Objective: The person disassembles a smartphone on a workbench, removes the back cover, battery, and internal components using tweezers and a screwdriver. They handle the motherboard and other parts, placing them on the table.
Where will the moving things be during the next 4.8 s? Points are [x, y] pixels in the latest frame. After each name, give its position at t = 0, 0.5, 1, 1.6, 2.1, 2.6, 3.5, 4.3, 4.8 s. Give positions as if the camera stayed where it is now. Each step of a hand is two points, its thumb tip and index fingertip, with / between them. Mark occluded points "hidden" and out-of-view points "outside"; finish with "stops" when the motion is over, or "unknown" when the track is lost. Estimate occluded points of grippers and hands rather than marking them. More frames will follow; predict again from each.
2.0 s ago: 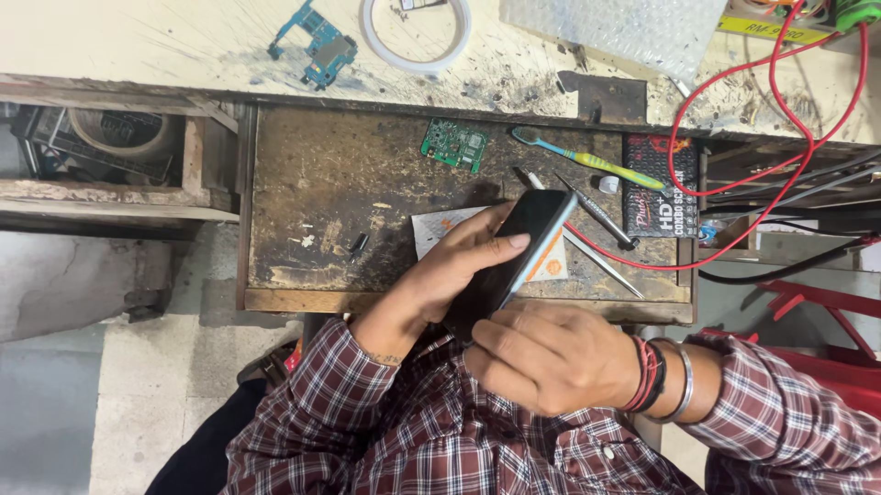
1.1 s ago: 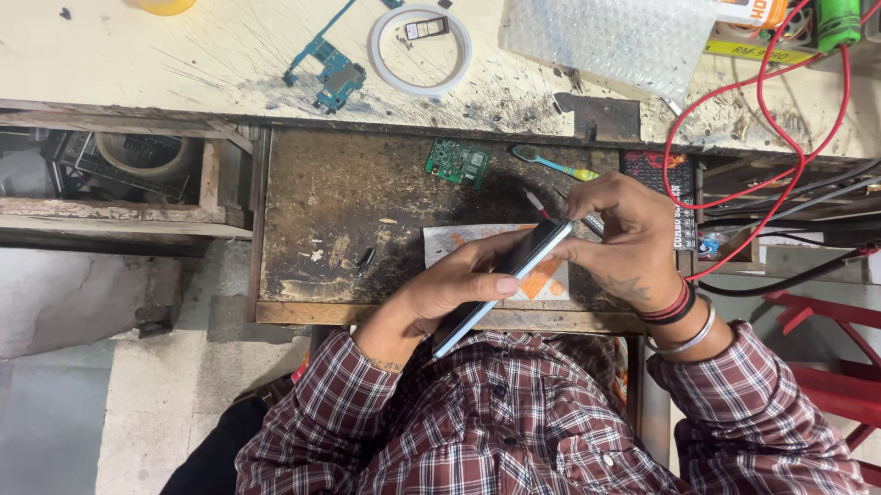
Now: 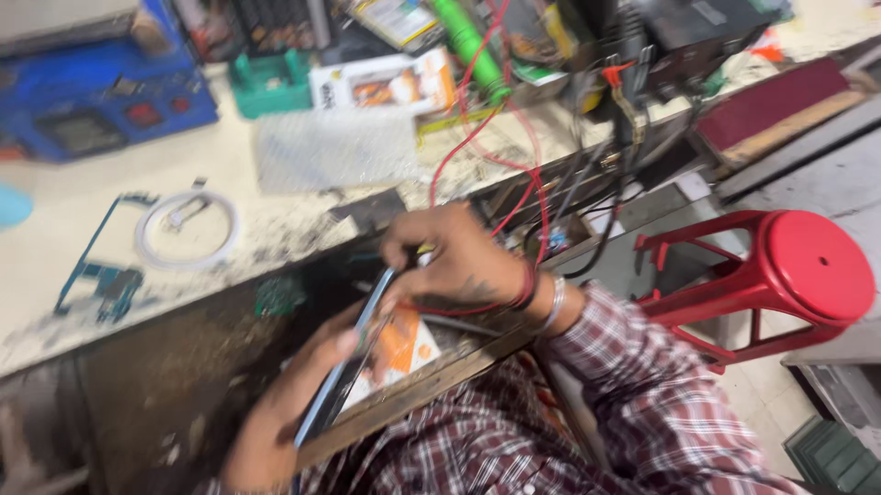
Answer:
light blue smartphone with open back: [350, 360] [374, 315] [374, 317] [362, 323] [363, 359] [364, 351] [368, 358] stops
silver precision screwdriver: [436, 291] [436, 291] [436, 291] [436, 291] [436, 291] [425, 272] [445, 314] [421, 314] [416, 318]
left hand: [352, 335]/[399, 307] [351, 290]/[412, 306] [354, 293]/[413, 310] [350, 295]/[405, 322] [372, 357]/[374, 323] [369, 349]/[366, 305] [375, 360]/[368, 318] [374, 361]/[363, 325] [375, 363]/[360, 326]
right hand: [387, 304]/[402, 264] [404, 284]/[389, 239] [395, 295]/[392, 248] [392, 290]/[391, 245] [436, 308]/[439, 288] [436, 284]/[437, 267] [470, 309]/[447, 303] [447, 326]/[434, 321] [451, 317]/[448, 311]

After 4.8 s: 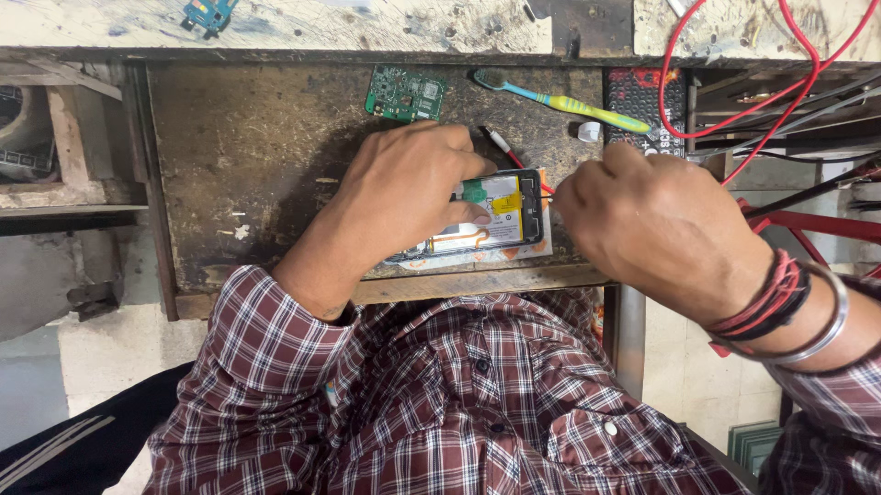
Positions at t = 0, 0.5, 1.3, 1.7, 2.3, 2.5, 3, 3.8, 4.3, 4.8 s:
light blue smartphone with open back: [464, 217] [464, 216] [477, 226] [466, 218] [465, 219] [466, 218] [466, 216] [466, 216] [471, 215] [482, 229]
silver precision screwdriver: [551, 197] [541, 194] [563, 191] [558, 195] [576, 199] [580, 204] [605, 158] [605, 160] [594, 160] [594, 160]
left hand: [476, 226]/[474, 175] [475, 223]/[476, 171] [495, 215]/[506, 191] [514, 219]/[528, 189] [533, 214]/[524, 194] [538, 212]/[528, 201] [499, 112]/[501, 107] outside [449, 266]/[448, 165] [455, 262]/[447, 192]
right hand: [598, 216]/[600, 208] [600, 219]/[589, 208] [599, 213]/[579, 191] [606, 215]/[591, 202] [633, 215]/[594, 192] [624, 211]/[594, 196] [591, 167]/[600, 145] [581, 165]/[592, 151] [512, 242]/[535, 170] [525, 222]/[534, 178]

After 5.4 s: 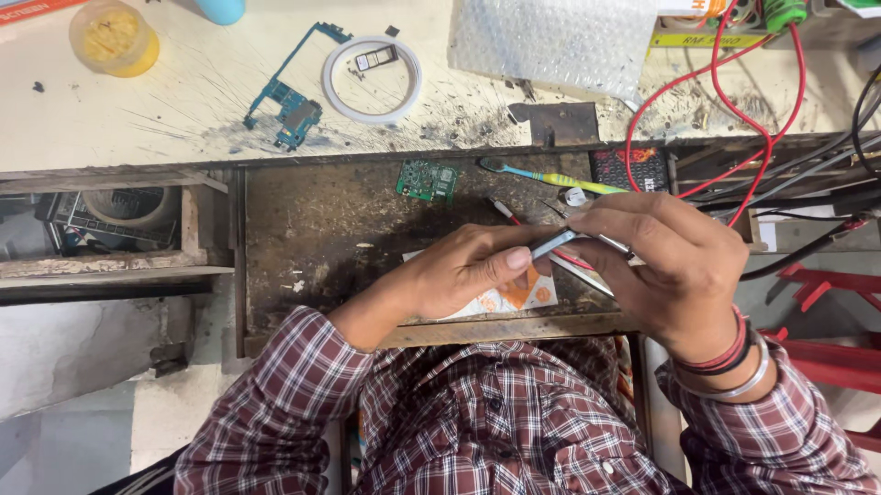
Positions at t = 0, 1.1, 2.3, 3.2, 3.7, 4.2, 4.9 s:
light blue smartphone with open back: [530, 254] [517, 255] [534, 259] [517, 255] [504, 259] [499, 256] [492, 256]
left hand: [526, 256]/[561, 242] [511, 259]/[559, 227] [504, 259]/[556, 241] [486, 246]/[546, 220] [468, 249]/[543, 243] [465, 248]/[540, 233] [458, 239]/[532, 230]
right hand: [574, 243]/[579, 217] [562, 256]/[570, 230] [569, 244]/[610, 228] [537, 263]/[563, 236] [508, 275]/[529, 246] [509, 272]/[527, 261] [505, 268]/[517, 265]

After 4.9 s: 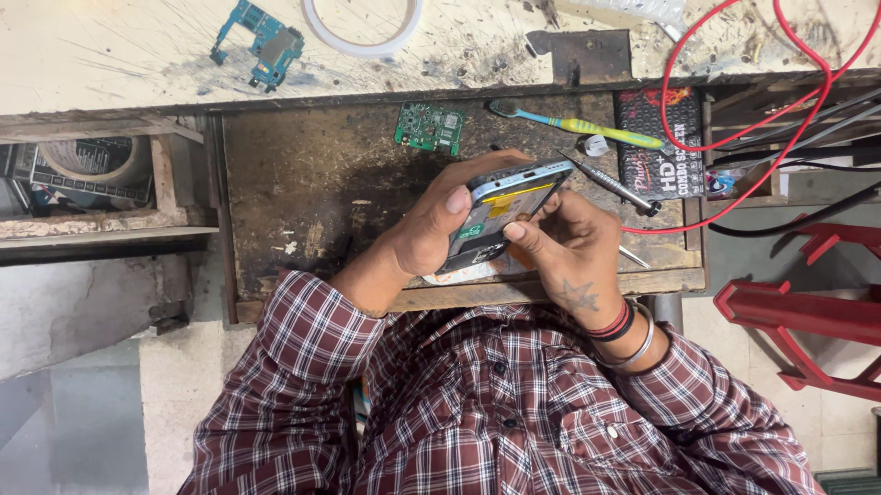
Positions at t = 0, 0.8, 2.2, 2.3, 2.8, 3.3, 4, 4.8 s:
light blue smartphone with open back: [498, 214] [480, 197] [454, 177] [452, 177] [444, 175] [436, 173] [427, 176] [436, 200]
left hand: [460, 196]/[542, 183] [422, 181]/[507, 131] [374, 163]/[504, 128] [375, 163]/[504, 121] [359, 161]/[488, 114] [341, 164]/[468, 103] [318, 178]/[438, 110] [334, 259]/[431, 138]
right hand: [510, 225]/[523, 221] [499, 235]/[519, 221] [496, 225]/[516, 209] [496, 224]/[516, 212] [490, 233]/[514, 212] [490, 227]/[509, 208] [494, 226]/[517, 206] [497, 243]/[506, 239]

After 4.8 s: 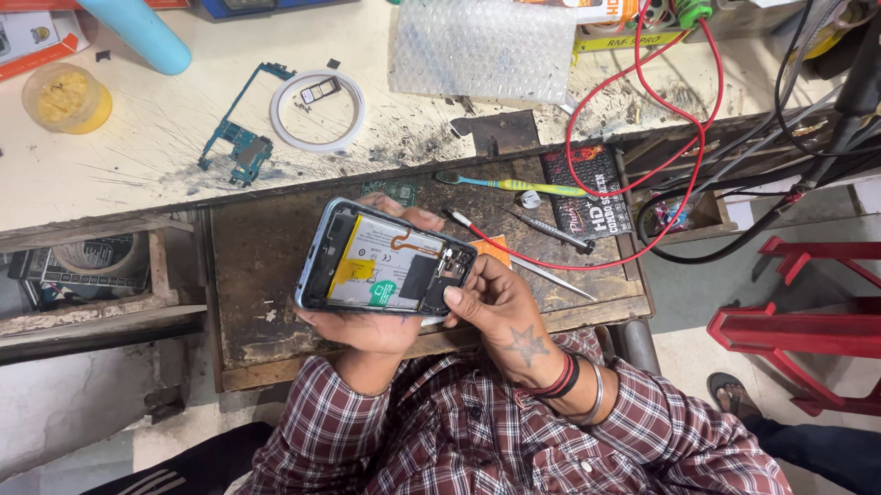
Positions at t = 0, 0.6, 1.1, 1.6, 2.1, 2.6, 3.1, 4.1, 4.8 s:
light blue smartphone with open back: [385, 261] [373, 258] [377, 262] [381, 262] [386, 258] [387, 257] [388, 258] [402, 269] [409, 278]
left hand: [290, 322]/[372, 210] [267, 301]/[343, 200] [280, 296]/[349, 199] [289, 285]/[355, 202] [301, 280]/[352, 207] [305, 274]/[357, 213] [306, 272]/[359, 212] [341, 264]/[397, 223] [373, 254]/[406, 225]
right hand: [449, 293]/[459, 289] [444, 335]/[471, 256] [442, 342]/[462, 252] [441, 334]/[464, 247] [439, 336]/[464, 248] [438, 332]/[460, 247] [440, 331]/[457, 249] [441, 277]/[455, 252] [440, 285]/[464, 267]

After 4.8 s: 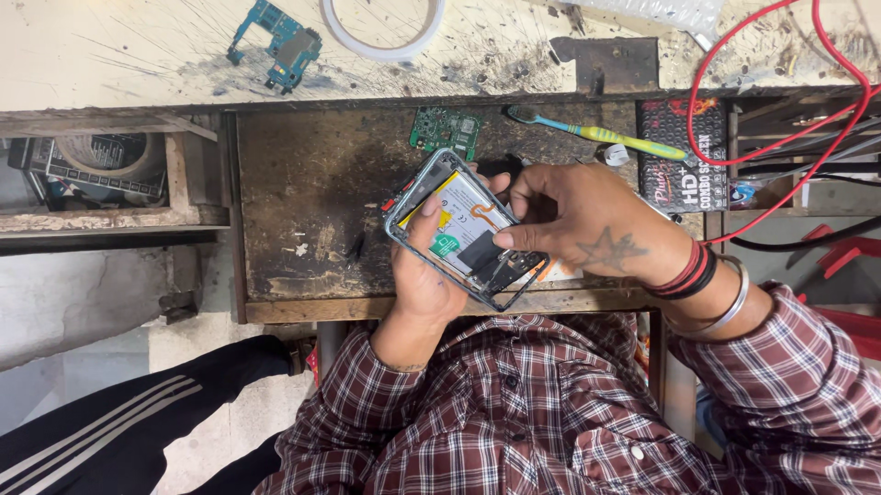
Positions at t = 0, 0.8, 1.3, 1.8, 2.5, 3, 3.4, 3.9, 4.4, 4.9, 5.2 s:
light blue smartphone with open back: [465, 231] [467, 226] [467, 225] [468, 225] [470, 224] [470, 224] [465, 218] [469, 217] [473, 218] stops
left hand: [428, 197]/[468, 168] [433, 197]/[470, 165] [434, 195]/[471, 163] [439, 197]/[471, 163] [440, 198]/[472, 165] [434, 195]/[468, 165] [420, 189]/[460, 151] [431, 190]/[469, 153] [427, 194]/[475, 153] [412, 190]/[474, 159] [413, 189]/[477, 154]
right hand: [500, 243]/[529, 227] [500, 237]/[524, 211] [495, 233]/[520, 211] [496, 225]/[517, 204] [501, 224]/[520, 206] [506, 218]/[524, 200] [521, 222]/[534, 190] [544, 296]/[512, 235] [545, 287]/[513, 238] [540, 275]/[511, 235] [538, 270]/[513, 235]

